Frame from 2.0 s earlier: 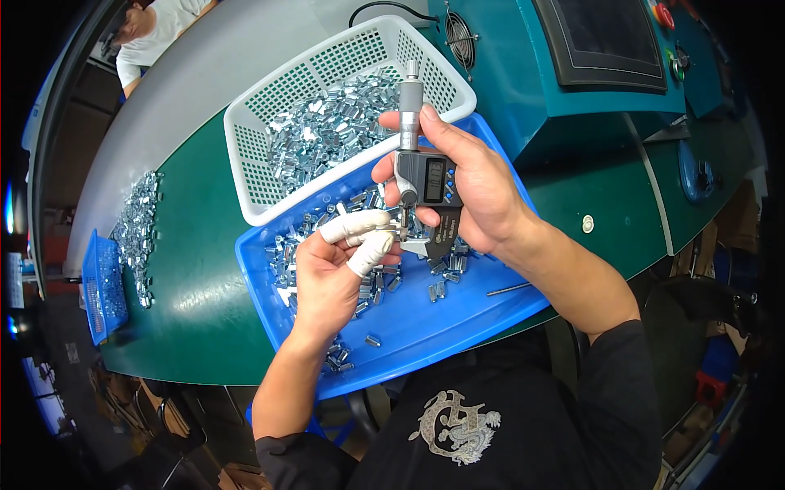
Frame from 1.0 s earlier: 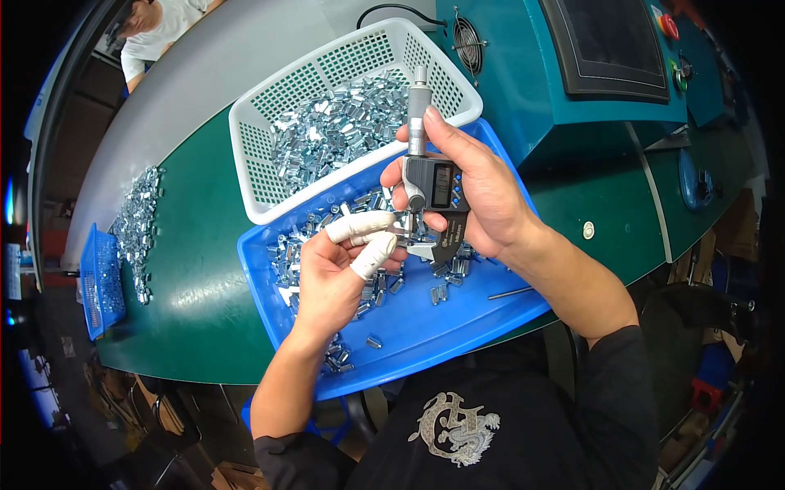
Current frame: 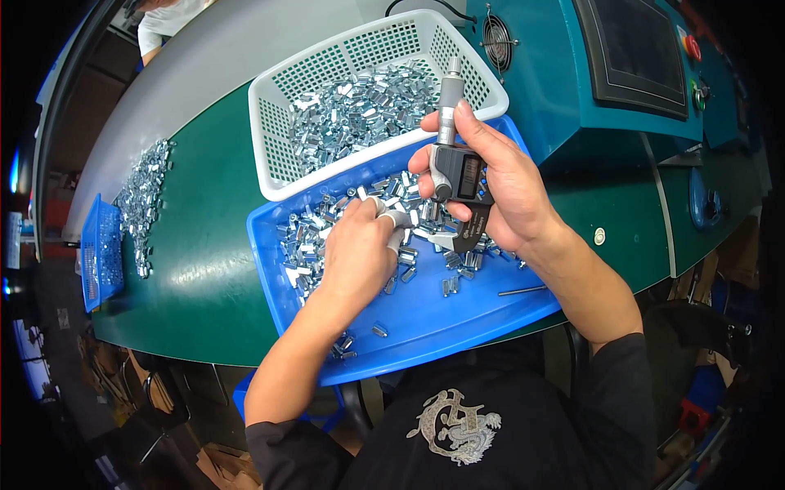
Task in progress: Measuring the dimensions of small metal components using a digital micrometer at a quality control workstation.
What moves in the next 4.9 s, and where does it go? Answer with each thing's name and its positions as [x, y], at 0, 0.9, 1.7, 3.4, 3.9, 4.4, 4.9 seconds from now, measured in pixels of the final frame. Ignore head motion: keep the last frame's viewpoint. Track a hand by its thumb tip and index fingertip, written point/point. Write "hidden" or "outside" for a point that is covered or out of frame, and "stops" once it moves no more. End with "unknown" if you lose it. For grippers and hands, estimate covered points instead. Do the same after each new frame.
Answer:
left hand: [391, 235]/[399, 223] [414, 221]/[412, 193] unknown

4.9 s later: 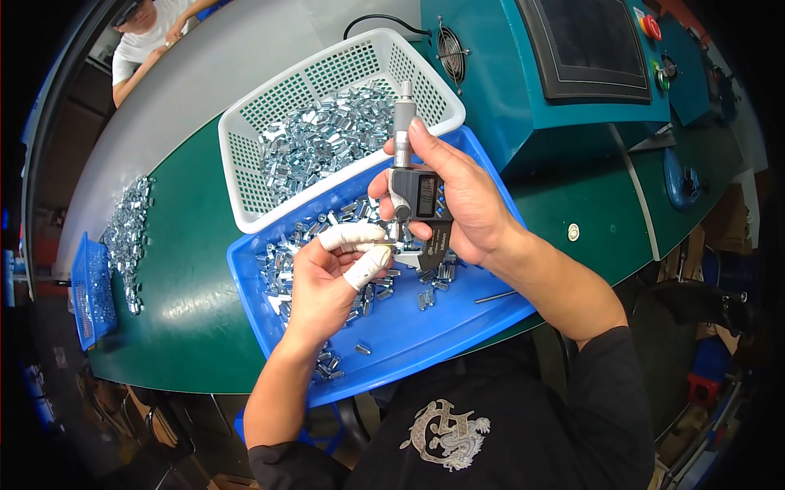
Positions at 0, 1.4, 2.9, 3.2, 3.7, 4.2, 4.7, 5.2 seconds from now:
digital micrometer: [416, 194] [467, 159] [426, 192] [427, 192] stops
small silver metal sleeve: hidden hidden [395, 246] [395, 246] [395, 244] [398, 247] [355, 217] hidden
left hand: [383, 254]/[381, 234] [415, 220]/[406, 212] [389, 258]/[389, 231] [390, 260]/[391, 231] [390, 261]/[393, 231] [390, 266]/[389, 237] [355, 233]/[344, 209] [381, 270]/[369, 259]
right hand: [422, 122]/[385, 150] [462, 115]/[438, 119] [437, 125]/[390, 142] [436, 122]/[402, 148] [433, 123]/[399, 150] [440, 124]/[400, 150] [435, 131]/[401, 159] [432, 135]/[404, 160]

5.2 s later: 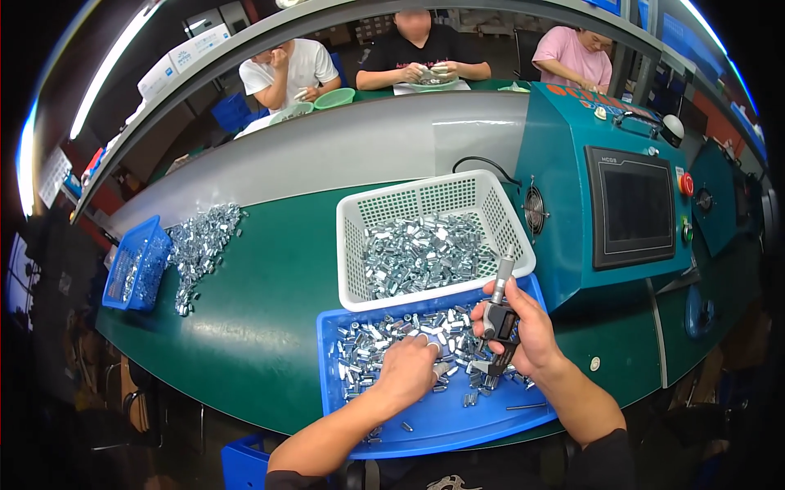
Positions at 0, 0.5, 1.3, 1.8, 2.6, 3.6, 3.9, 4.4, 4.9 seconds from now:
small silver metal sleeve: hidden [453, 340] [463, 353] [465, 355] [465, 355] hidden hidden hidden hidden
left hand: [439, 368]/[432, 357] [454, 357]/[450, 341] [457, 358]/[462, 341] [461, 362]/[467, 346] [460, 360]/[465, 346] [426, 346]/[429, 331] [452, 349]/[457, 333] [457, 356]/[462, 342] [459, 359]/[464, 344]

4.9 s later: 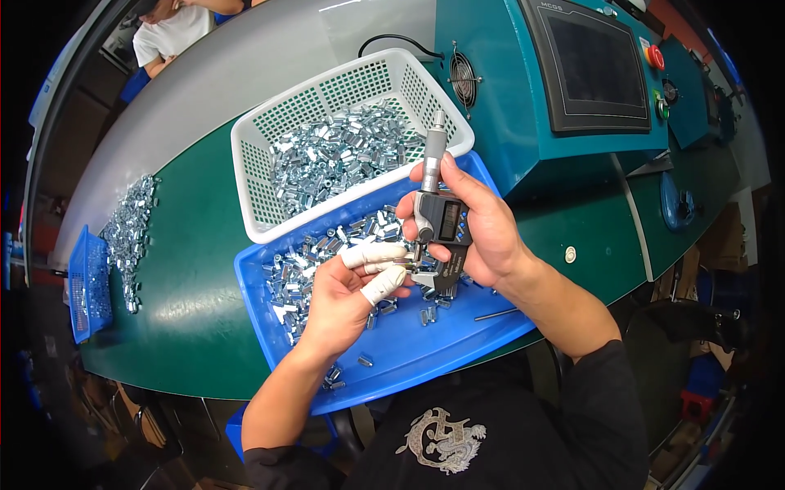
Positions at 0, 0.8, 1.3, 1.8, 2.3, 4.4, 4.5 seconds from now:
small silver metal sleeve: hidden hidden hidden [394, 260] [415, 264] [352, 213] [337, 192]
left hand: [398, 271]/[402, 251] [395, 270]/[397, 253] [372, 275]/[368, 254] [398, 271]/[390, 253] [404, 273]/[407, 253] [350, 233]/[335, 204] [335, 221]/[315, 190]

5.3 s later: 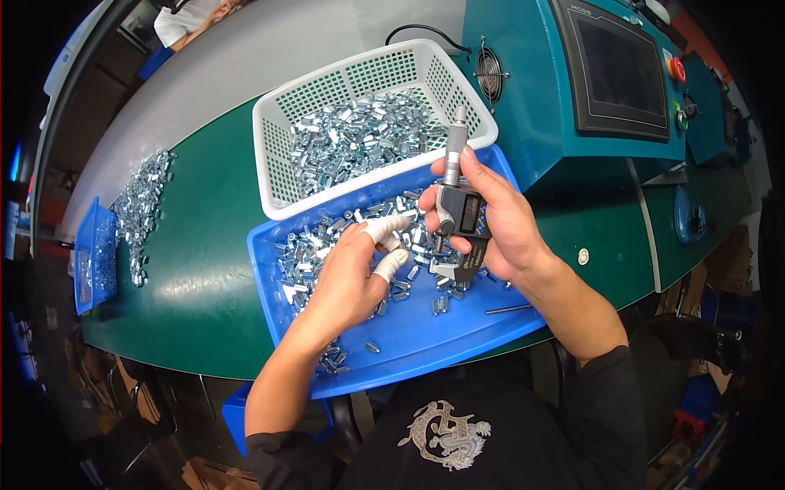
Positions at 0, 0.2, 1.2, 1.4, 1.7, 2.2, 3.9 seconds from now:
small silver metal sleeve: hidden [413, 241] [428, 252] [426, 249] [424, 252] hidden hidden
left hand: [398, 259]/[408, 237] [406, 251]/[409, 231] [418, 260]/[421, 243] [418, 258]/[420, 240] [418, 262]/[420, 248] [368, 212]/[357, 193] [421, 262]/[424, 242]

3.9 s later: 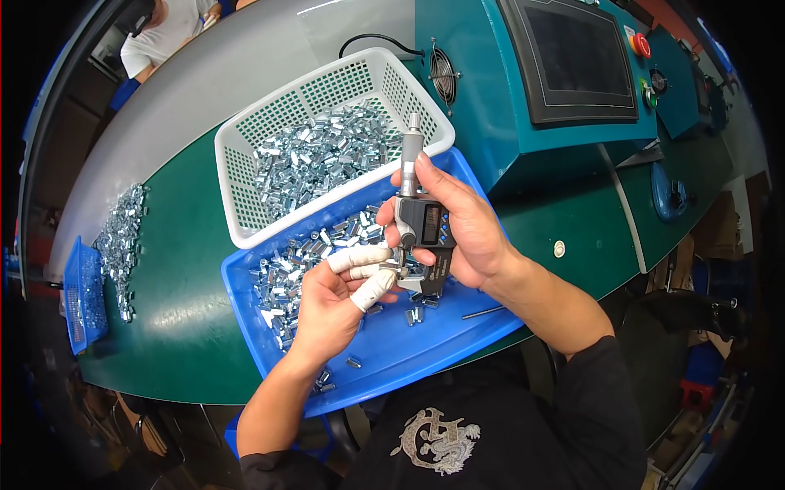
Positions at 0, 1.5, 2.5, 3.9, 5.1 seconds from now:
small silver metal sleeve: hidden hidden [391, 268] [319, 204] hidden
left hand: [387, 276]/[390, 255] [341, 294]/[349, 275] [384, 276]/[384, 263] [322, 236]/[306, 208] [385, 280]/[386, 256]

